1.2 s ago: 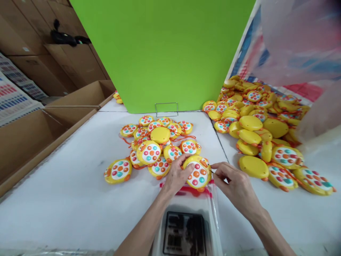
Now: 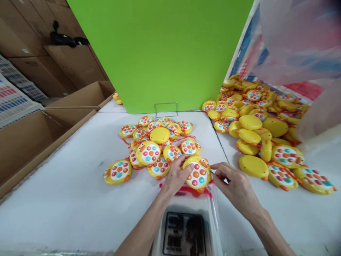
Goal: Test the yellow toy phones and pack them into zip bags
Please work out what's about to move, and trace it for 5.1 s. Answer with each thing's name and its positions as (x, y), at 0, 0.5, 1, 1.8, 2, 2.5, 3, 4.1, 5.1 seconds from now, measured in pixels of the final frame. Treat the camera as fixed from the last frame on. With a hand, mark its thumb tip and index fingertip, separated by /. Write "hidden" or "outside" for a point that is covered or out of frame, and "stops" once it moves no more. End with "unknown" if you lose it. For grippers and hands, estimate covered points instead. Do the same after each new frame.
yellow toy phone with colorful buttons: (197, 174) (197, 173) (192, 169) (189, 169) (189, 170) (193, 173) stops
wooden-handled metal pick tool: (223, 180) (223, 180) (220, 178) (216, 181) (216, 181) (223, 185) stops
left hand: (193, 165)/(194, 157) (193, 165)/(194, 156) (188, 157)/(188, 156) (187, 159)/(187, 154) (188, 160)/(189, 155) (194, 163)/(193, 160) stops
right hand: (216, 175)/(219, 182) (215, 175)/(217, 182) (211, 173)/(212, 179) (207, 176)/(207, 181) (207, 176)/(207, 181) (214, 163)/(213, 169) (216, 163)/(216, 169) stops

